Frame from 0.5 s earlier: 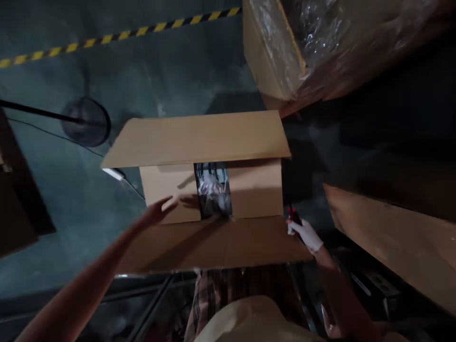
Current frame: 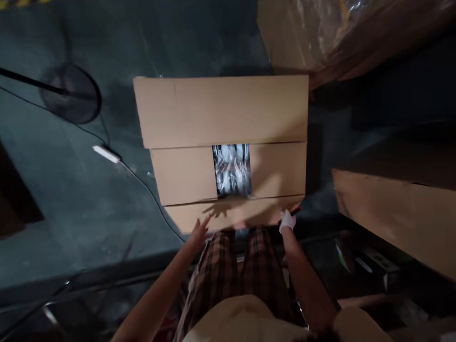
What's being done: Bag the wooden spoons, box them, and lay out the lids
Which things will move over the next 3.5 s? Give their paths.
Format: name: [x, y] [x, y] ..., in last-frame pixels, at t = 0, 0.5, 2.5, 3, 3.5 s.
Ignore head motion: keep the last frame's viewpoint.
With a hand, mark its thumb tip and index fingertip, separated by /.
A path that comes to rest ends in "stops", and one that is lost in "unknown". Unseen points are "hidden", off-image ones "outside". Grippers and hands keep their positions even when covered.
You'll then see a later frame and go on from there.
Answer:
red and black utility knife: [312, 206] [301, 215] [289, 171] [324, 167] [355, 164]
clear plastic liner bag: [232, 171] [232, 171] [232, 171] [216, 148] [218, 161]

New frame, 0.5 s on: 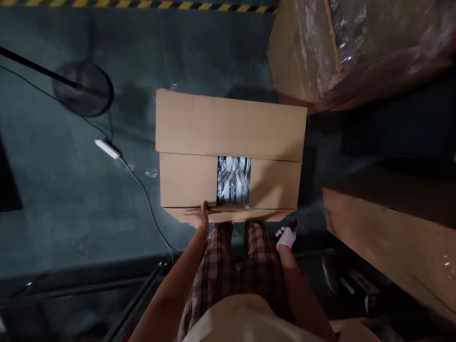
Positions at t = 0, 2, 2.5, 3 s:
red and black utility knife: [292, 226] [285, 185] [316, 185] [342, 185]
clear plastic liner bag: [234, 180] [234, 180] [220, 156] [219, 167]
right hand: [286, 219]/[288, 226] [284, 186]/[281, 181] unknown

